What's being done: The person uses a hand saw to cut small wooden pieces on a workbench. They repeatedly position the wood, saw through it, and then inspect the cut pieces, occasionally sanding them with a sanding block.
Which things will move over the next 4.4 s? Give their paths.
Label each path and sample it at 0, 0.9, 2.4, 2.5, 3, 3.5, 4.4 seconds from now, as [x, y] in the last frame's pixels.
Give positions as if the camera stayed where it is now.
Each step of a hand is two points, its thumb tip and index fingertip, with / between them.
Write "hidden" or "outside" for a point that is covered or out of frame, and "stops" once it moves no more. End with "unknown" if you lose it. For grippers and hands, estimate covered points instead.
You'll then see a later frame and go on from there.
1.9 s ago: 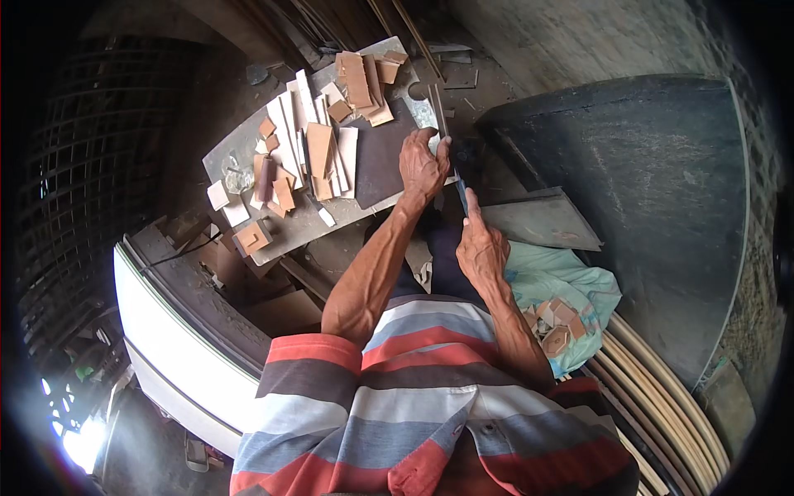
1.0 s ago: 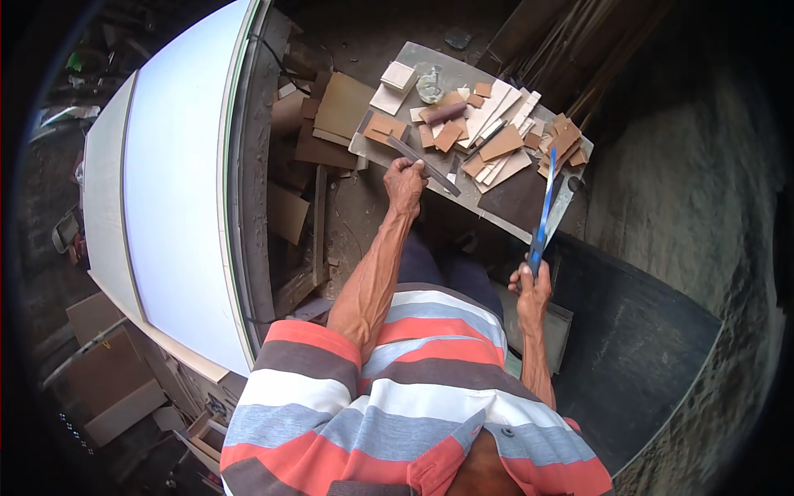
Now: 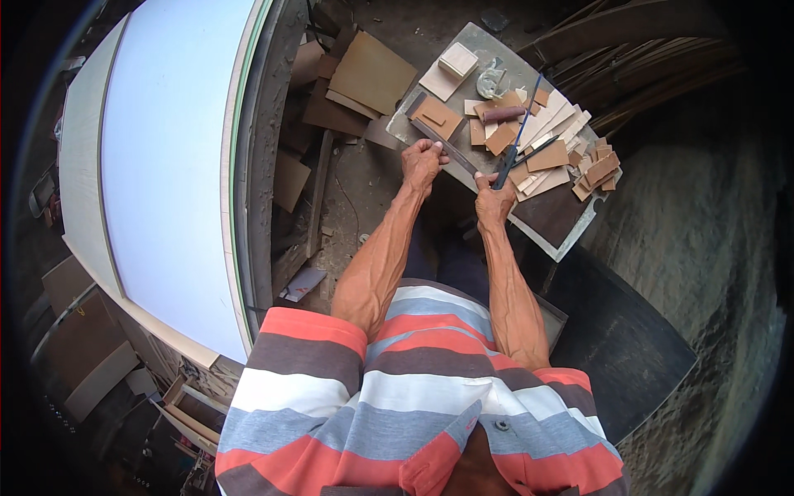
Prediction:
left hand: [440, 143]/[440, 148] [444, 151]/[443, 153] [437, 144]/[438, 147] [432, 139]/[432, 144] [431, 131]/[427, 138] [444, 147]/[442, 148] [445, 144]/[444, 148]
right hand: [478, 174]/[488, 180] [478, 167]/[487, 171] [478, 164]/[486, 167] stops

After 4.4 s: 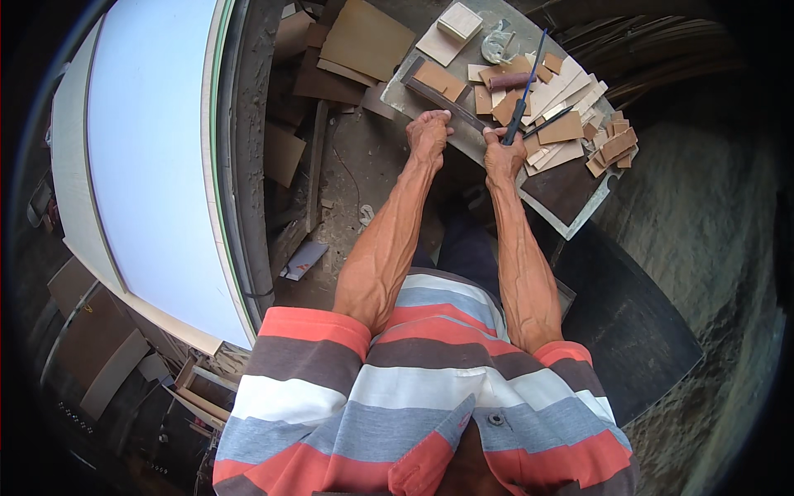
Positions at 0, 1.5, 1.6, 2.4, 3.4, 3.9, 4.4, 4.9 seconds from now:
hand saw with blue blade: [524, 97] [522, 94] [522, 94] [570, 160] [561, 247] [569, 251] [572, 253] [579, 252]
long thin dark wood strip: [447, 104] [445, 106] [444, 105] [523, 136] [576, 213] [582, 205] [583, 206] [581, 212]
left hand: [448, 113]/[446, 117] [448, 114]/[443, 121] [448, 115]/[442, 122] [519, 139]/[519, 142] [569, 203]/[558, 203] [577, 194]/[565, 195] [580, 193]/[567, 192] [578, 200]/[566, 198]
right hand: [487, 131]/[495, 134] [484, 134]/[494, 136] [484, 135]/[493, 137] [513, 181]/[519, 186] [540, 287]/[560, 270] [549, 286]/[571, 272] [549, 287]/[571, 273] [553, 291]/[572, 276]

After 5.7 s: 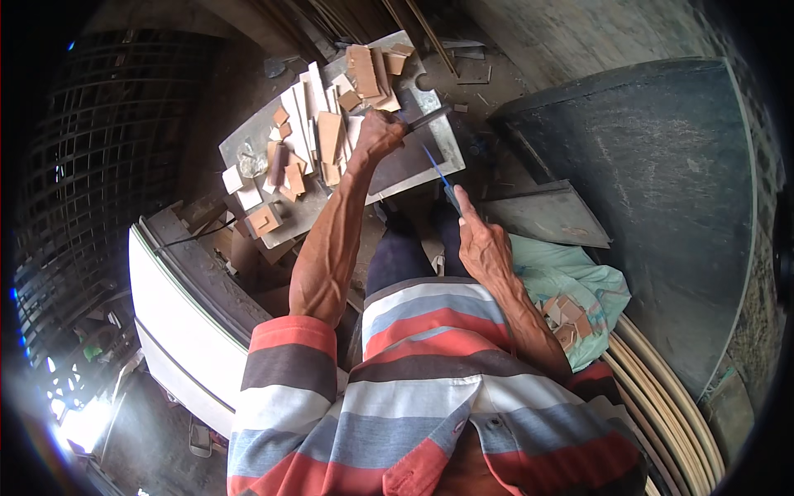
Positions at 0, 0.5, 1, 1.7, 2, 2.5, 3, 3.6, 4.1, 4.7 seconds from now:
hand saw with blue blade: [439, 174] [373, 157] [301, 177] [294, 182] [295, 170] [308, 175] [311, 167] [319, 193] [304, 162] [311, 172]
long thin dark wood strip: [424, 119] [371, 103] [313, 130] [307, 130] [307, 119] [324, 123] [334, 129] [313, 128] [331, 126] [331, 131]
left hand: [404, 124]/[401, 138] [346, 127]/[350, 130] [290, 148]/[301, 152] [283, 150]/[289, 154] [285, 143]/[290, 141] [295, 137]/[297, 144] [303, 142]/[306, 139] [292, 151]/[295, 145] [307, 147]/[308, 140] [304, 152]/[308, 142]
right hand: [461, 218]/[458, 182] [408, 203]/[393, 159] [351, 223]/[330, 188] [349, 238]/[329, 199] [354, 235]/[338, 194] [356, 230]/[337, 187] [360, 227]/[346, 184] [365, 244]/[349, 204] [355, 221]/[342, 180] [361, 228]/[345, 184]

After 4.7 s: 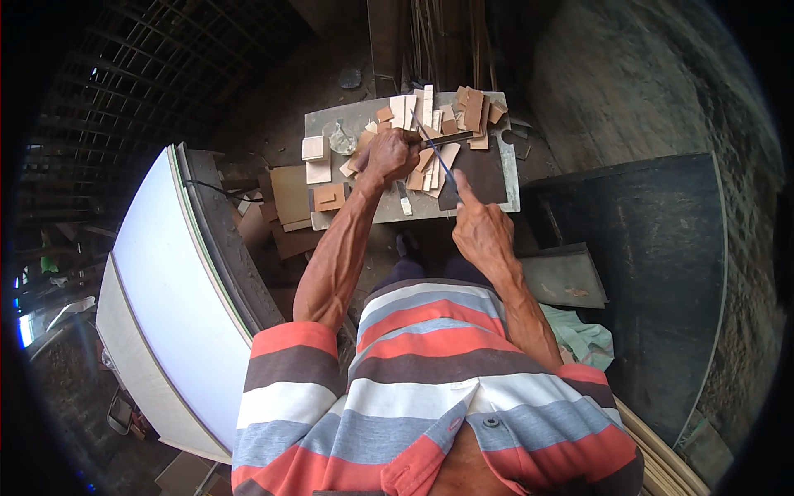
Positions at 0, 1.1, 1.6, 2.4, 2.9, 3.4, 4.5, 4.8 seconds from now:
hand saw with blue blade: [439, 157] [442, 164] [443, 159] [443, 160] [443, 158] [439, 157] [464, 142] [448, 131]
long thin dark wood strip: [445, 139] [439, 141] [441, 139] [444, 144] [446, 143] [439, 142] [411, 157] [403, 159]
left hand: [418, 145]/[419, 140] [417, 147]/[417, 145] [418, 146]/[419, 147] [421, 154]/[420, 154] [422, 154]/[422, 153] [415, 153]/[415, 152] [408, 157]/[414, 157] [402, 162]/[404, 163]
right hand: [463, 217]/[463, 178] [464, 209]/[463, 175] [471, 202]/[467, 171] [466, 205]/[464, 174] [464, 199]/[463, 170] [464, 202]/[462, 174] [472, 192]/[475, 200] [440, 188]/[447, 189]

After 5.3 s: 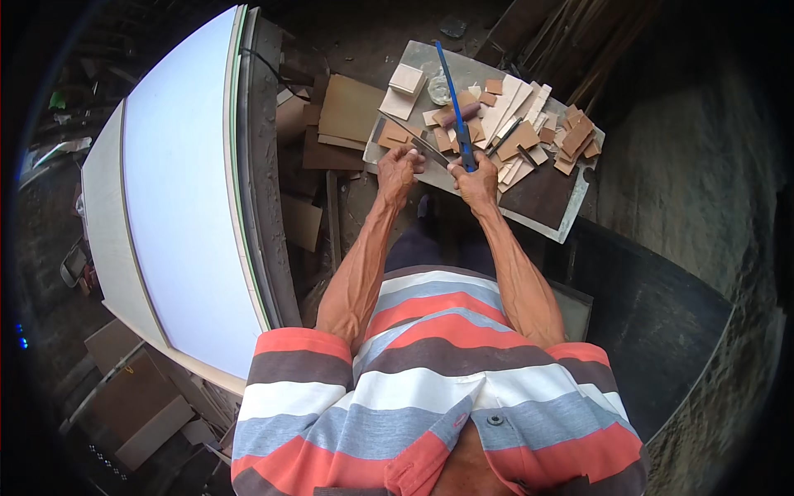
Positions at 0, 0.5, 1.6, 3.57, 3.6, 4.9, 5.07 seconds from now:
hand saw with blue blade: [457, 108] [413, 109] [425, 106] [574, 247] stops
long thin dark wood strip: [416, 139] [390, 140] [393, 138] [575, 192] stops
left hand: [416, 152]/[416, 152] [386, 189]/[388, 190] [393, 185]/[394, 181] [555, 209]/[569, 196] [553, 210]/[569, 196] stops
right hand: [452, 167]/[459, 166] [427, 157]/[435, 155] [429, 162]/[436, 161] [554, 287]/[568, 273] [554, 287]/[568, 273] [549, 287]/[569, 269] [551, 283]/[571, 264]

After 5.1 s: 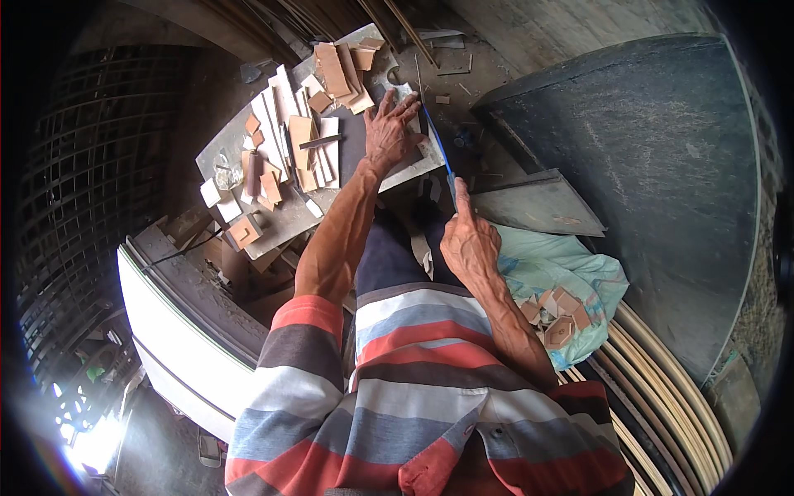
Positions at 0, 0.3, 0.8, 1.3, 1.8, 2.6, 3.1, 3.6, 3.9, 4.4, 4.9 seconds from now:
hand saw with blue blade: [444, 155] [436, 141] [432, 132] [434, 129] [434, 135] [434, 136] [429, 125] [431, 125] [431, 124] [433, 129] [433, 131]
right hand: [456, 222]/[462, 181] [444, 198]/[454, 160] [444, 179]/[446, 146] [448, 177]/[448, 143] [446, 179]/[448, 145] [447, 188]/[449, 150] [444, 180]/[444, 140] [446, 176]/[446, 137] [443, 162]/[443, 132] [443, 171]/[444, 138] [442, 181]/[446, 141]

